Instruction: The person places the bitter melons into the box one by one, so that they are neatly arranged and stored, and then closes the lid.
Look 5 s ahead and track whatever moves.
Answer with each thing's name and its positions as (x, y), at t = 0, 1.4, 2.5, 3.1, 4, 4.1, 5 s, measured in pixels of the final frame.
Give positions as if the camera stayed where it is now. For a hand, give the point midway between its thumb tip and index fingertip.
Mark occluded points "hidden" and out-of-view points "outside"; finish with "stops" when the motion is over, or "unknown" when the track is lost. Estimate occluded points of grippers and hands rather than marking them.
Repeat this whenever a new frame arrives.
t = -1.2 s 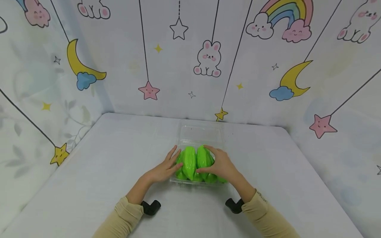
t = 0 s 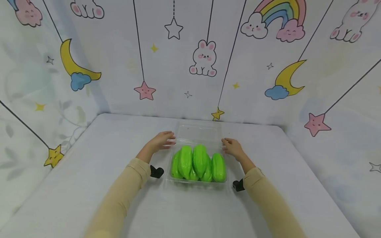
clear plastic hinged box lid: (198, 133) (198, 150) (200, 162) stops
left hand: (173, 133) (168, 148) (169, 180) stops
right hand: (225, 139) (231, 152) (229, 188) stops

